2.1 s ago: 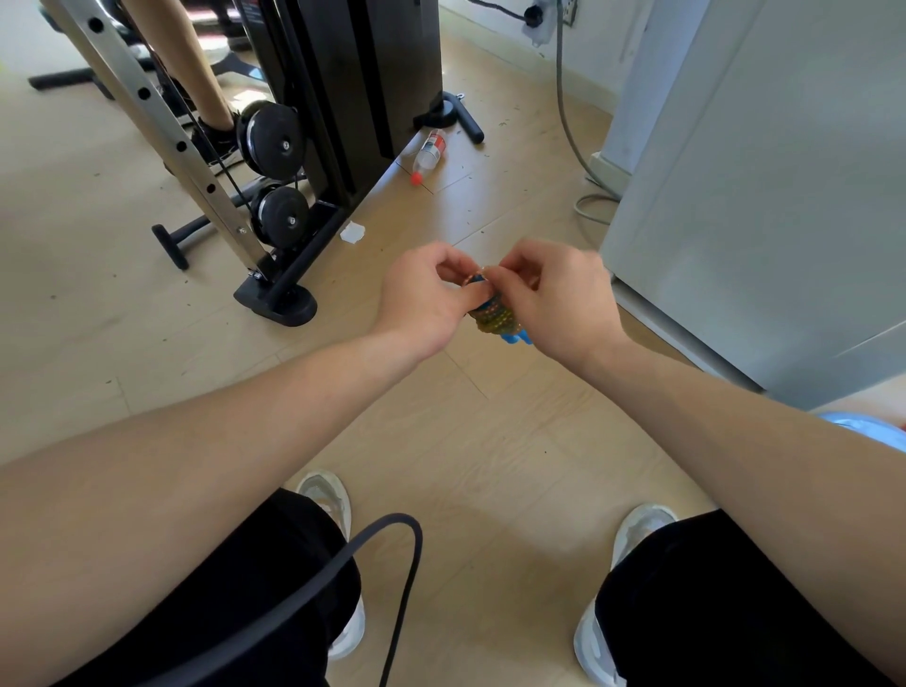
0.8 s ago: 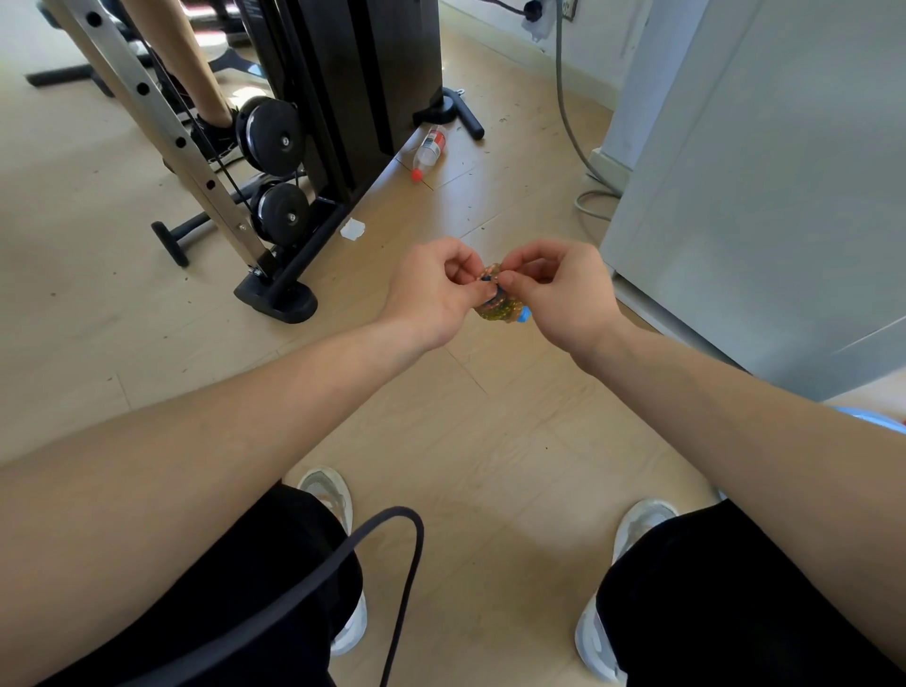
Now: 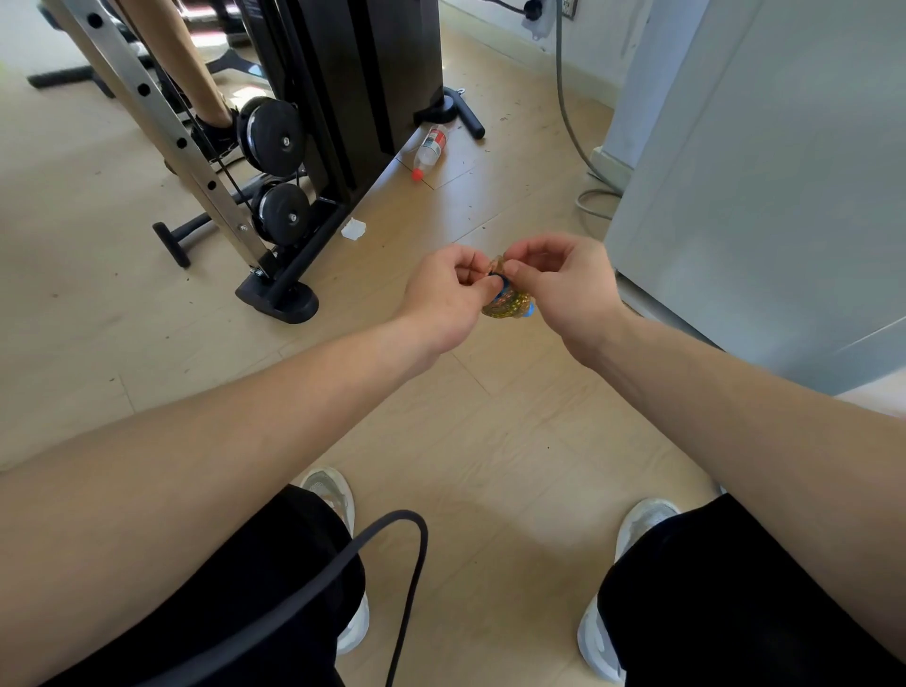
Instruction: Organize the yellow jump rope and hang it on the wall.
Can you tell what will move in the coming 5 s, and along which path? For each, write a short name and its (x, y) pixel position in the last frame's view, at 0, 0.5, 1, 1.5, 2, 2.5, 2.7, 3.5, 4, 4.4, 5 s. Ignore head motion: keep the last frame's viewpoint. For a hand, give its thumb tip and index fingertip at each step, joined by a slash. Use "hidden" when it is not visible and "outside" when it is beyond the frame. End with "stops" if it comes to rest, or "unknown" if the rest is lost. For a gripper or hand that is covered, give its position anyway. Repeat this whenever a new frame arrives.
yellow jump rope with blue handles: (507, 295) (504, 298) (502, 307) (498, 285) (503, 296) (505, 300) (504, 299) (494, 309) (501, 317) (500, 313) (519, 339)
left hand: (495, 280)/(491, 273) (506, 280)/(503, 273) (497, 285)/(499, 279) (483, 262)/(498, 259) (479, 272)/(494, 266) (490, 275)/(496, 268) (493, 272)/(497, 265) (495, 269)/(493, 268) (495, 275)/(494, 278) stops
right hand: (509, 271)/(508, 265) (514, 271)/(515, 265) (512, 283)/(512, 276) (507, 264)/(511, 256) (504, 270)/(505, 264) (509, 273)/(513, 265) (509, 270)/(513, 262) (507, 265)/(497, 261) (507, 268)/(497, 265) (506, 264)/(497, 253) (479, 309)/(510, 289)

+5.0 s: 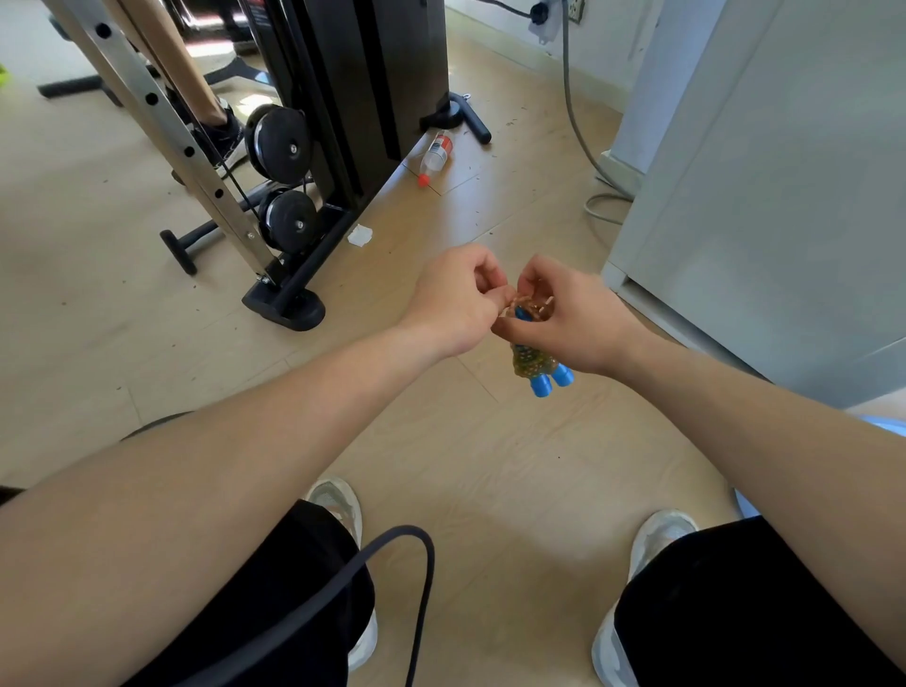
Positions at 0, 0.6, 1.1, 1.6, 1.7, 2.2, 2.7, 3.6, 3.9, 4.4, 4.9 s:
yellow jump rope with blue handles: (534, 351) (525, 341) (538, 335) (538, 325) (542, 320) (535, 336) (529, 352) (543, 363) (546, 359) (533, 352) (499, 336)
left hand: (506, 289)/(502, 282) (497, 317)/(484, 338) (507, 306)/(491, 330) (515, 288)/(514, 316) (517, 284)/(516, 311) (538, 287)/(517, 321) (514, 321)/(499, 339) (520, 336)/(499, 338) (518, 326)/(496, 331) (509, 308)/(488, 320) (489, 241)/(489, 275)
right hand: (493, 321)/(525, 300) (491, 351)/(512, 333) (519, 337)/(536, 340) (509, 315)/(522, 323) (517, 308)/(528, 326) (514, 314)/(517, 319) (524, 333)/(525, 348) (548, 350)/(556, 358) (552, 343)/(557, 352) (537, 333)/(545, 350) (508, 287)/(489, 301)

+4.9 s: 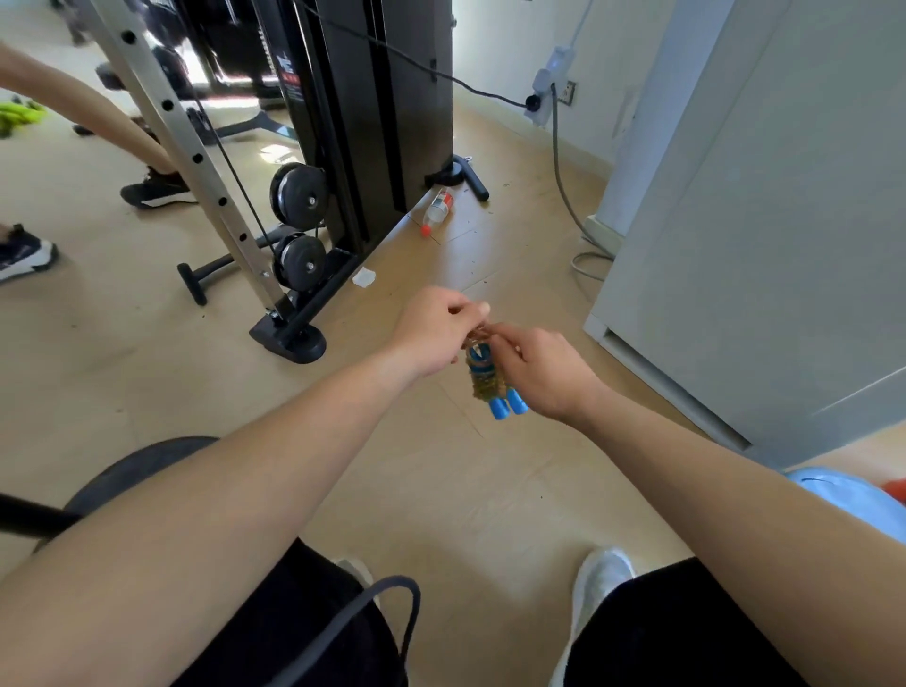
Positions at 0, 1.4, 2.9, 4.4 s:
yellow jump rope with blue handles: (488, 378) outside outside outside
left hand: (484, 299)/(483, 327) outside outside outside
right hand: (498, 337)/(481, 348) outside outside outside

